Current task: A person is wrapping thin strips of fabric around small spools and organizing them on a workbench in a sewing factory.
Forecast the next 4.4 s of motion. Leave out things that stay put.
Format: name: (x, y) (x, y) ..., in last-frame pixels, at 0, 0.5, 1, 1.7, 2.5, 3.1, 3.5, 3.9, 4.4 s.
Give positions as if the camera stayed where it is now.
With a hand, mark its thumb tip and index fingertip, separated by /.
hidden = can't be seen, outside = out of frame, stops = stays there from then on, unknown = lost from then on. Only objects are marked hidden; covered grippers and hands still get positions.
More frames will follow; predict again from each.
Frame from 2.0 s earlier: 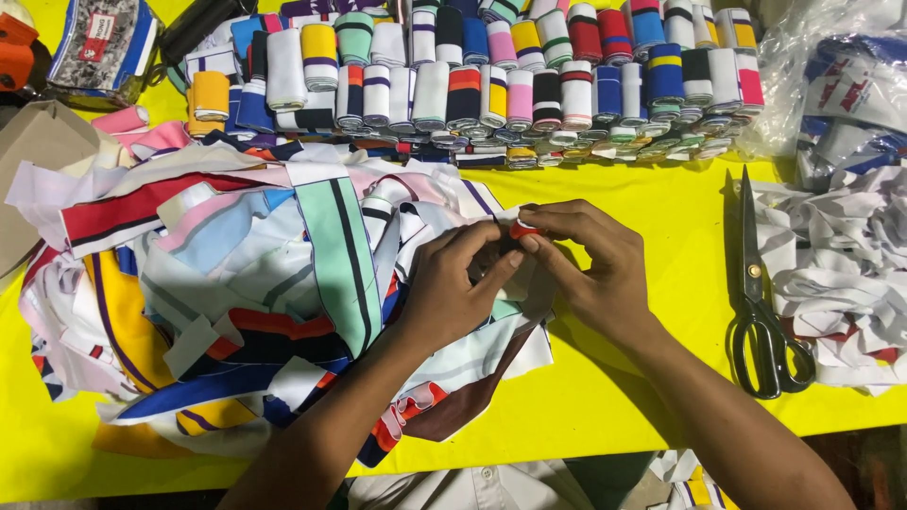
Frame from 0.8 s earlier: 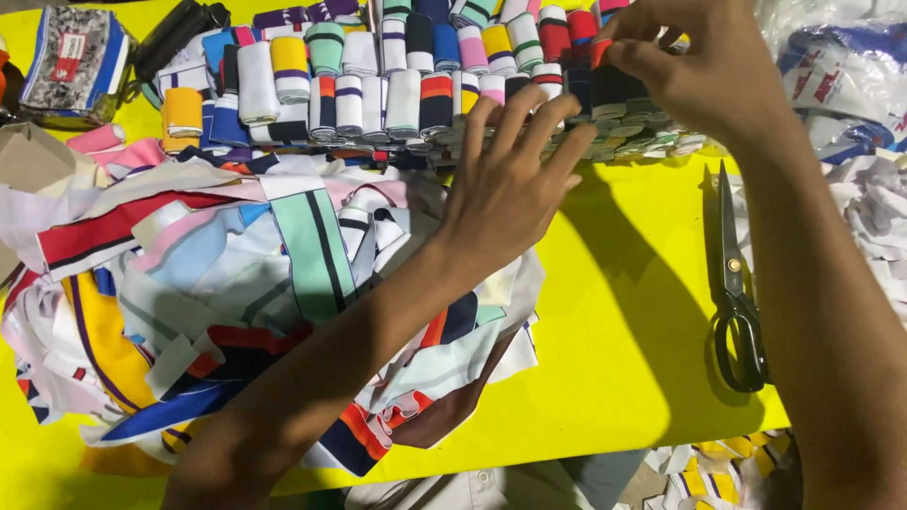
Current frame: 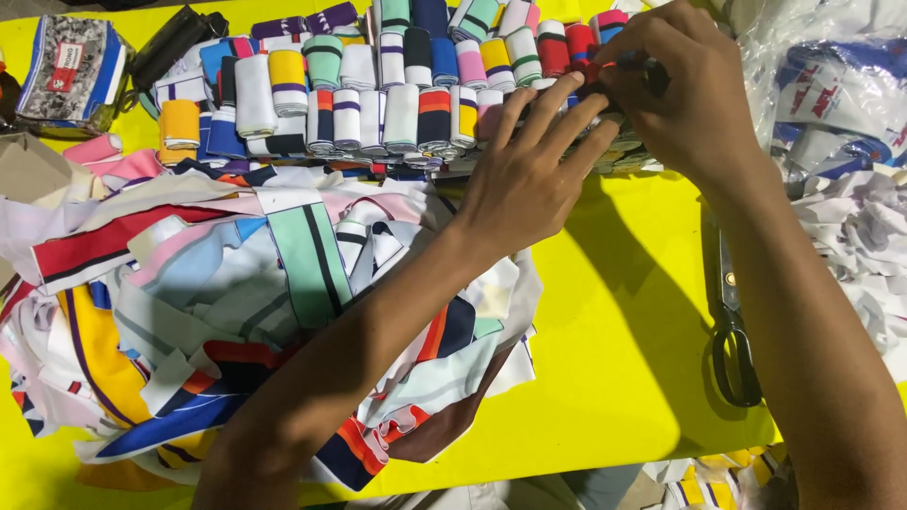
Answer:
black and orange fabric roll: (604, 82) (573, 113) stops
navy and orange strip with pale backing: (448, 330) (441, 332) (434, 333) (550, 273) (405, 327) (488, 298) (519, 312) (620, 248) (698, 296)
mint green strip with black stripe: (309, 264) (309, 264) (309, 264) (309, 264) (404, 262) (264, 285) stops
left hand: (572, 160)/(609, 125) (494, 260)/(515, 243) (400, 336)/(429, 324) (476, 319)/(476, 287) (352, 319)/(334, 274) (439, 351)/(433, 293) (439, 357)/(419, 265) (491, 332)/(487, 306) (514, 374)/(504, 343)
right hand: (603, 66)/(603, 52) (619, 213)/(590, 208) (441, 357)/(437, 346) (603, 222)/(575, 228) (397, 372)/(377, 280) (505, 330)/(473, 293) (554, 303)/(488, 237) (675, 196)/(630, 189) (635, 321)/(680, 296)

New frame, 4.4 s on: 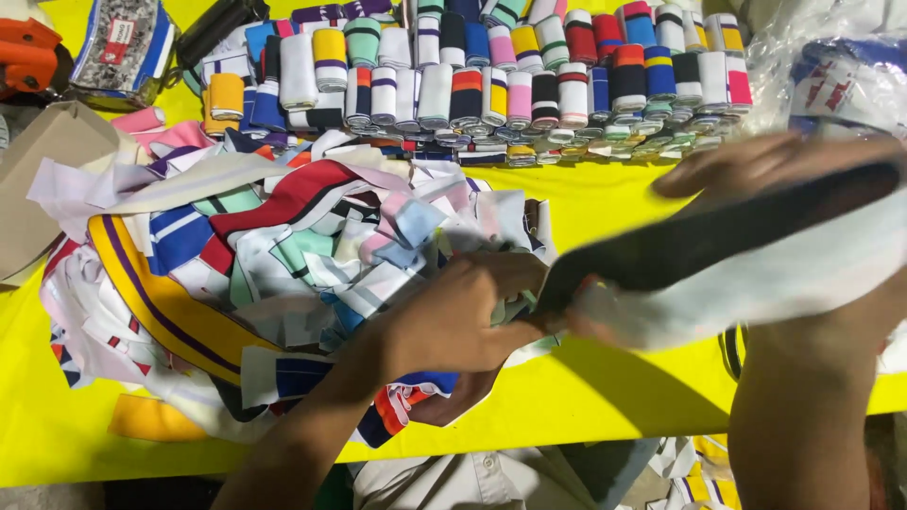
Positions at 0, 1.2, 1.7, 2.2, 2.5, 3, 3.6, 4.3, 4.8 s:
navy and orange strip with pale backing: (723, 266) (525, 235) (537, 224) (543, 232) (547, 241) (536, 244) (536, 244) (535, 235) (532, 233)
left hand: (546, 333)/(533, 309) (517, 204)/(518, 130) (538, 269)/(531, 160) (535, 298)/(525, 190) (540, 287)/(544, 209) (515, 228)/(520, 221) (520, 226)/(524, 228) (522, 226)/(527, 222) (516, 225)/(525, 216)
right hand: (671, 271)/(713, 249) (567, 338)/(515, 318) (563, 191)/(551, 207) (577, 208)/(573, 181) (574, 221)/(562, 196) (564, 236)/(532, 219) (554, 234)/(542, 219) stops

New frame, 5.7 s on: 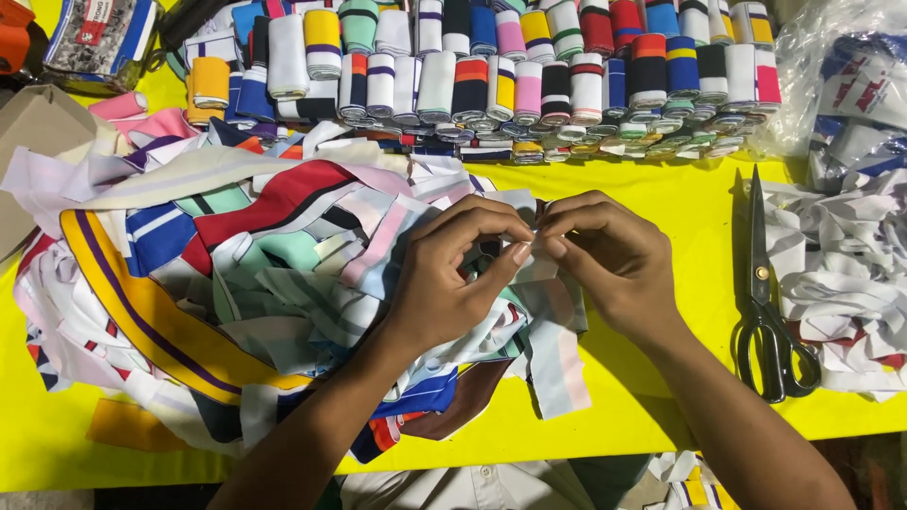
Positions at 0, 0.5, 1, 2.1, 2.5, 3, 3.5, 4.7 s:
navy and orange strip with pale backing: (534, 255) (533, 243) (534, 240) (527, 234) (531, 236) stops
left hand: (520, 242)/(529, 235) (519, 235)/(523, 226) (523, 238)/(526, 229) (513, 233)/(518, 206) (521, 232)/(525, 223) (478, 231)/(523, 230) (511, 238)/(516, 227) (510, 239)/(524, 233)
right hand: (553, 244)/(545, 229) (540, 249)/(534, 224) (549, 242)/(539, 221) (549, 244)/(537, 222) (550, 243)/(539, 219) (555, 243)/(548, 230) (546, 245)/(542, 204) (566, 251)/(547, 236)

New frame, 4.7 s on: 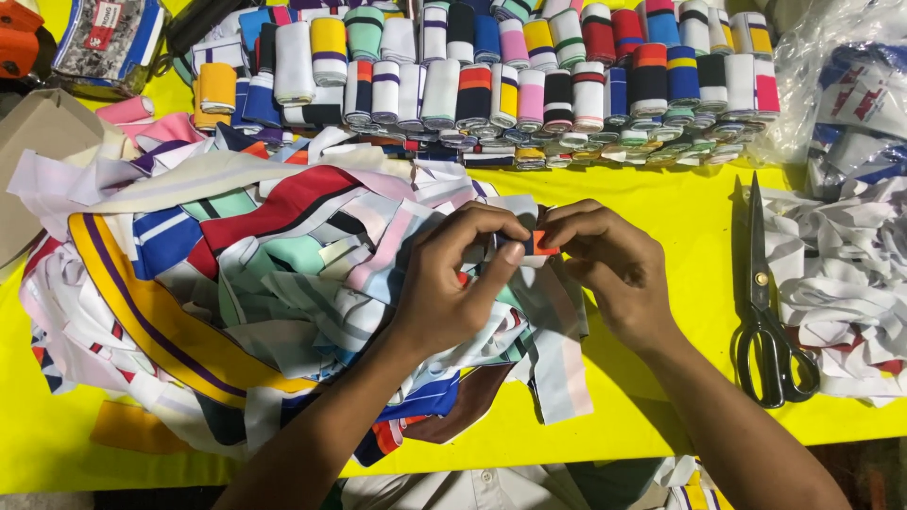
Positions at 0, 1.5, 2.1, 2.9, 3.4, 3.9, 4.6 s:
left hand: (515, 245)/(529, 238) (522, 236)/(527, 226) (543, 264)/(529, 227) (528, 246)/(529, 233) (521, 236)/(526, 231) (516, 233)/(533, 224) (532, 242)/(531, 228)
right hand: (569, 256)/(551, 241) (547, 258)/(543, 194) (545, 260)/(537, 233) (548, 251)/(544, 221) (550, 250)/(544, 223) (561, 243)/(553, 223) (549, 245)/(542, 219)

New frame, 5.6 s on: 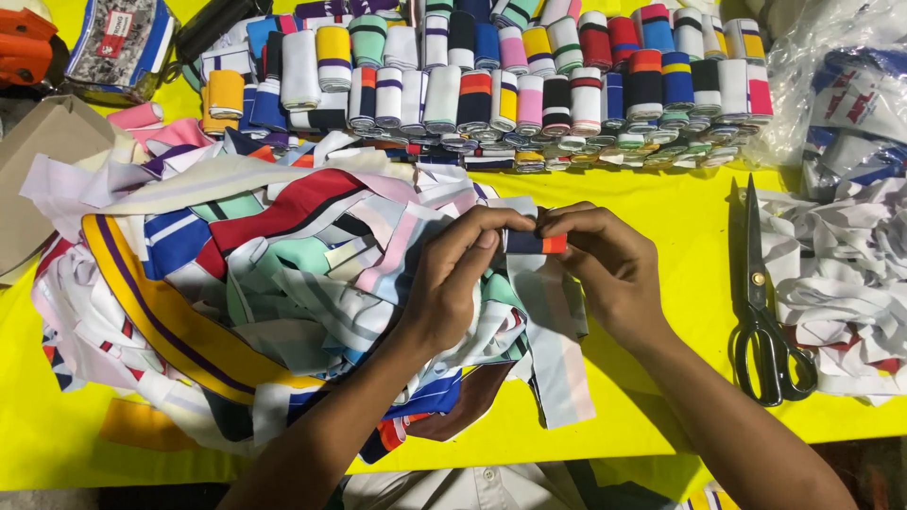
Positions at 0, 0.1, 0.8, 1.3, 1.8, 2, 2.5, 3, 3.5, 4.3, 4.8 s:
left hand: (490, 225)/(530, 222) (511, 236)/(530, 215) (522, 236)/(527, 228) (516, 241)/(531, 231) (497, 235)/(524, 214) (522, 240)/(524, 227) (523, 238)/(527, 226) (524, 245)/(520, 230) (524, 247)/(529, 233) (522, 243)/(524, 234) (531, 256)/(522, 220)
right hand: (561, 245)/(551, 230) (571, 248)/(553, 231) (547, 250)/(542, 222) (554, 247)/(545, 226) (553, 249)/(546, 233) (549, 248)/(548, 220) (548, 246)/(536, 222) (551, 248)/(532, 226) (555, 246)/(547, 220) (547, 247)/(543, 206) (553, 248)/(534, 225)

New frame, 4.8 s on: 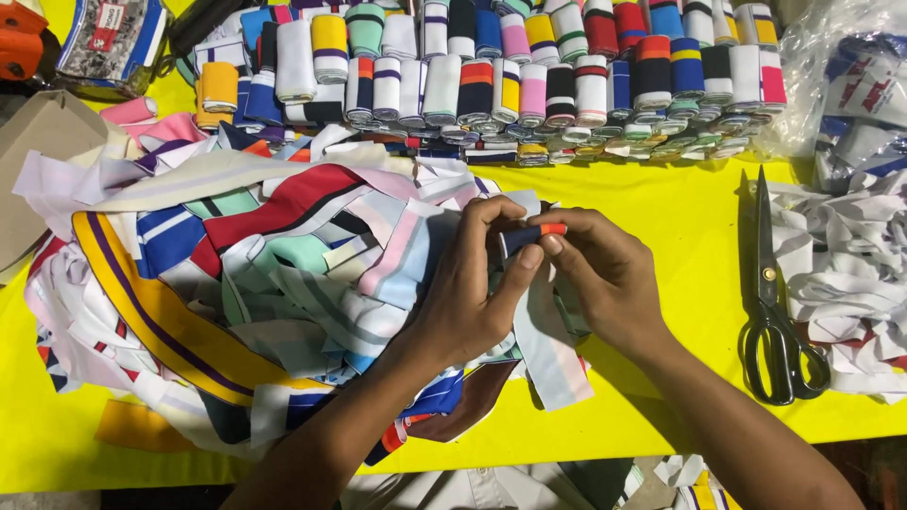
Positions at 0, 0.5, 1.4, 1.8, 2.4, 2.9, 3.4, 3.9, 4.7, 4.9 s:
left hand: (533, 253)/(524, 216) (521, 234)/(529, 223) (527, 238)/(530, 227) (524, 236)/(533, 226) (500, 233)/(528, 226) (520, 235)/(521, 223) (538, 255)/(521, 227) (522, 243)/(516, 224) (503, 232)/(523, 220) (494, 229)/(520, 204)
right hand: (556, 245)/(536, 221) (556, 245)/(545, 221) (554, 243)/(544, 219) (552, 245)/(541, 221) (555, 247)/(549, 225) (549, 243)/(540, 209) (551, 247)/(533, 222) (566, 237)/(549, 210) (566, 248)/(554, 225) (554, 246)/(550, 218)

